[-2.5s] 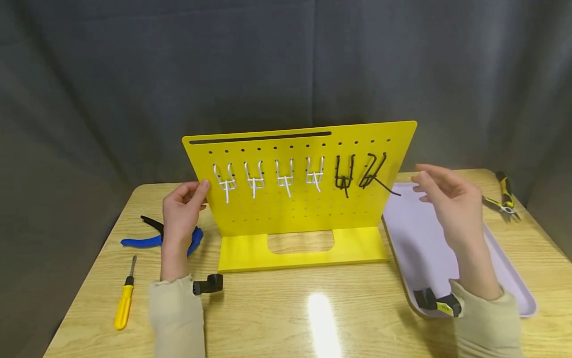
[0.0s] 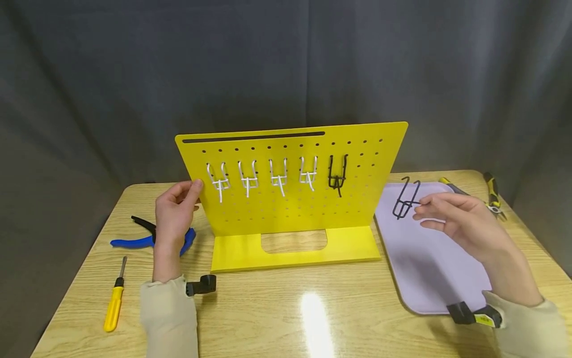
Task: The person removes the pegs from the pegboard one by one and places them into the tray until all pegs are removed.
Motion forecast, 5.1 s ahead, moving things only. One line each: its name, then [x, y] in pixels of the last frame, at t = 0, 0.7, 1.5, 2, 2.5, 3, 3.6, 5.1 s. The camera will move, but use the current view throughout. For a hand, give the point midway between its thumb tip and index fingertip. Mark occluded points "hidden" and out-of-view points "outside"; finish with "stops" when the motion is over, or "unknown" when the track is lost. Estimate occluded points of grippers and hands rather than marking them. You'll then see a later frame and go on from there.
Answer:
black wire peg hook: [406, 200] [402, 199] [397, 208] stops
right hand: [419, 203] [407, 195] [399, 194] [396, 194] [406, 185] [400, 183] [353, 201] [333, 197]

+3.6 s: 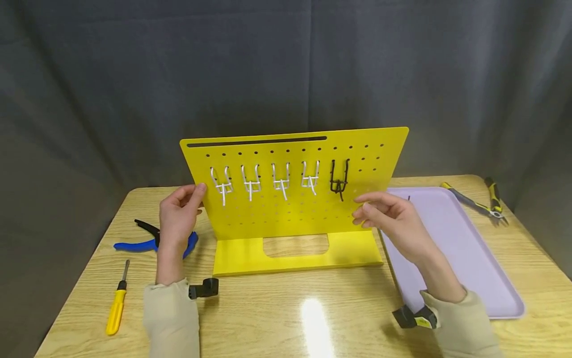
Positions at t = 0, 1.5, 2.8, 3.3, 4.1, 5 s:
black wire peg hook: [339, 180] [340, 179] [341, 185] [366, 192] [416, 203] [432, 212]
right hand: [355, 205] [335, 200] [348, 201] [376, 200] [427, 201] [434, 203]

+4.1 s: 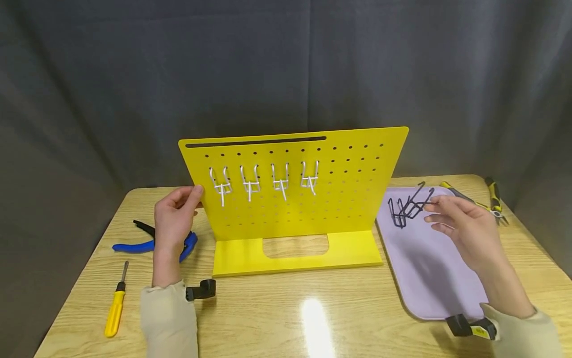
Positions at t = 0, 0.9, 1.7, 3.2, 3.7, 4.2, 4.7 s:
black wire peg hook: [416, 203] [432, 212] [422, 214] [419, 209] stops
right hand: [427, 201] [434, 203] [423, 199] [429, 161] [396, 174] [357, 185] [314, 190]

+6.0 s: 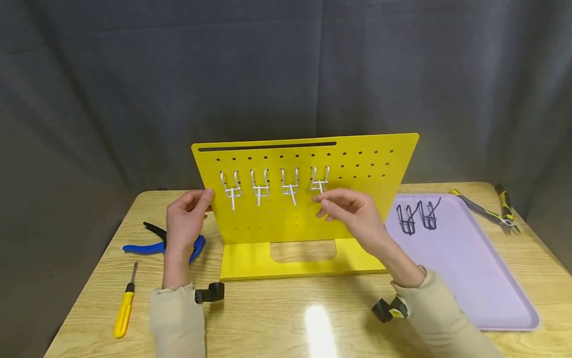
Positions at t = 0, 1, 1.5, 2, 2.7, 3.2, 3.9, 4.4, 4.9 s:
white wire peg hook: [320, 182] [355, 190] [382, 200] [406, 207] [439, 218] [457, 221] [456, 225] stops
right hand: [317, 201] [359, 202] [387, 206] [410, 209] [441, 217] [457, 215] [457, 215] [456, 211] [458, 207]

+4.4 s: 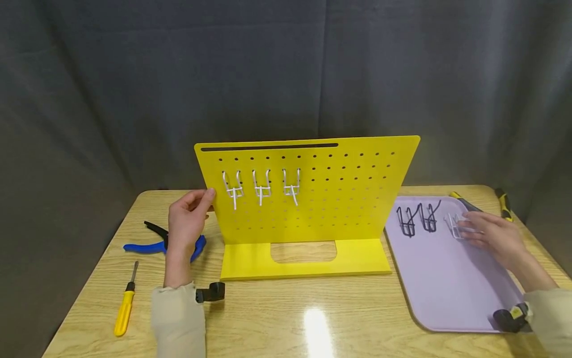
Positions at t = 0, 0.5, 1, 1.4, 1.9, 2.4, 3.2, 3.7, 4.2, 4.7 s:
white wire peg hook: [292, 186] [292, 186] [292, 186] [292, 186] [292, 186] [292, 186] [291, 185] [293, 188] [304, 199] [333, 210]
right hand: [456, 213] [458, 209] [431, 201] [375, 221] [313, 226] [291, 207] [294, 200] [297, 203] [312, 206] [341, 211]

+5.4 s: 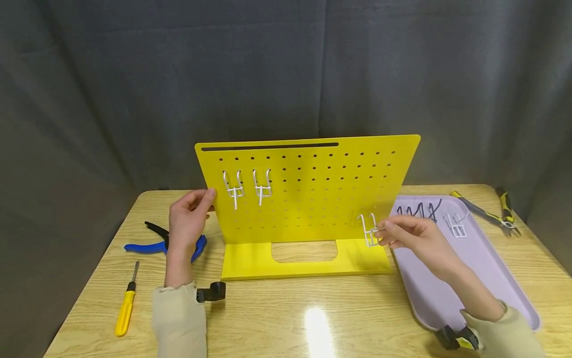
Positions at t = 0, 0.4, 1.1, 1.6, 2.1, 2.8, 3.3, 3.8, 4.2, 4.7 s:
white wire peg hook: [370, 231] [397, 241] [411, 253] stops
right hand: [377, 224] [400, 233] [412, 241] [410, 240] [413, 228] [367, 213] [311, 211] [268, 204] [258, 204] [257, 204]

